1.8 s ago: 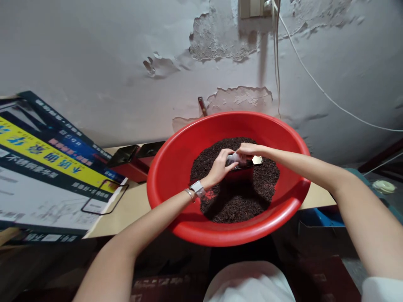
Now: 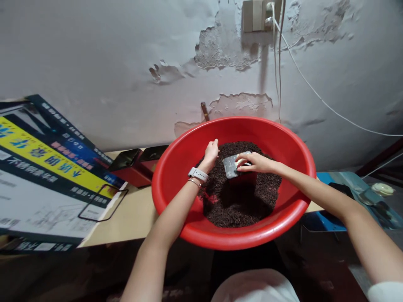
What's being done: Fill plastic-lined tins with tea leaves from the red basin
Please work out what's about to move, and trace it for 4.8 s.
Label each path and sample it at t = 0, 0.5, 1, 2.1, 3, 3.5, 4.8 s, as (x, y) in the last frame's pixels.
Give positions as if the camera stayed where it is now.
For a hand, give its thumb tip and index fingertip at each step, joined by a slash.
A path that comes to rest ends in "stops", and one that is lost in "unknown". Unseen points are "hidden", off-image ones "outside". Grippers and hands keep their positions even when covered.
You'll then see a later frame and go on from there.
red tea tin: (240, 174) (240, 174) (240, 174) (241, 173) outside outside (370, 193)
black tin lid with gold underside: (236, 164) (238, 163) (241, 162) (239, 162) outside outside (374, 176)
left hand: (216, 140)/(221, 143) (232, 151)/(231, 156) (232, 122)/(231, 120) (226, 163)/(234, 165) outside unknown
right hand: (239, 166)/(236, 161) (239, 166)/(236, 162) (240, 125)/(237, 120) (251, 177)/(245, 150) outside (402, 191)/outside (386, 183)/(396, 181)

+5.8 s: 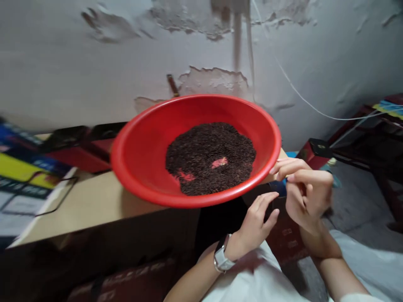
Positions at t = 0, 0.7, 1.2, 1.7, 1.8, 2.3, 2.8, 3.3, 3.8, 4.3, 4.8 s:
red tea tin: (106, 141) (95, 149) (120, 148) (113, 155) (107, 159) (51, 188) (197, 141) (216, 145) (212, 148) (208, 148) (214, 150)
black tin lid with gold underside: (107, 131) (81, 133) (105, 130) (99, 145) (94, 151) (12, 156) (187, 114) (210, 126) (209, 132) (206, 133) (211, 132)
right hand: (286, 180)/(275, 180) (106, 148)/(106, 149) (111, 142)/(115, 136) unknown

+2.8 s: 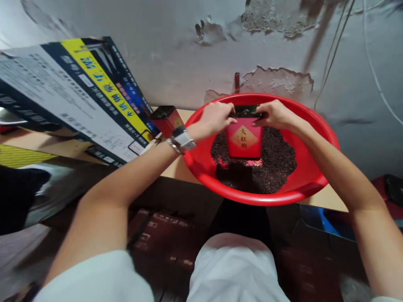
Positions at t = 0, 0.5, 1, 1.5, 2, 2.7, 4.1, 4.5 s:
red tea tin: (244, 138) (259, 144) (254, 147) (250, 146) (255, 149) (254, 154) (254, 151) (254, 151)
black tin lid with gold underside: (245, 112) (259, 125) (256, 130) (254, 131) (259, 131) (256, 140) (226, 123) (219, 134)
left hand: (234, 121)/(228, 115) (254, 134)/(251, 131) (249, 141)/(247, 137) (243, 143)/(242, 139) (252, 143)/(252, 141) (249, 158)/(245, 155) (223, 110)/(219, 108) (257, 136)/(253, 134)
right hand: (250, 124)/(254, 120) (266, 137)/(269, 136) (261, 144)/(263, 140) (255, 146)/(258, 144) (264, 147)/(265, 142) (265, 159)/(262, 157) (265, 137)/(264, 137) (260, 134)/(257, 134)

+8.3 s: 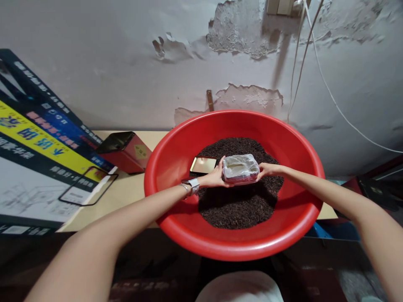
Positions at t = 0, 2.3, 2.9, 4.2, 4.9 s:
right hand: (256, 182)/(254, 179) (233, 170)/(232, 169) (259, 175)/(260, 173) (240, 162)/(234, 162) (257, 144)/(254, 144)

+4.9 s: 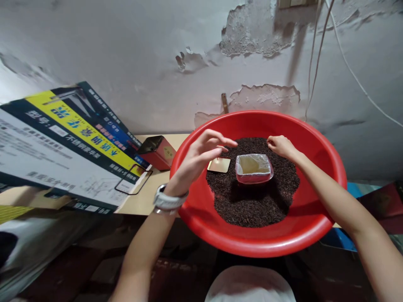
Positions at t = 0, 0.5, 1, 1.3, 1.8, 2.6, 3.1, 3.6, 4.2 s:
right hand: (269, 144)/(267, 144) (269, 146)/(267, 146) (266, 148)/(264, 150) (262, 158)/(261, 159) (260, 159)/(259, 161) (259, 160)/(256, 161) stops

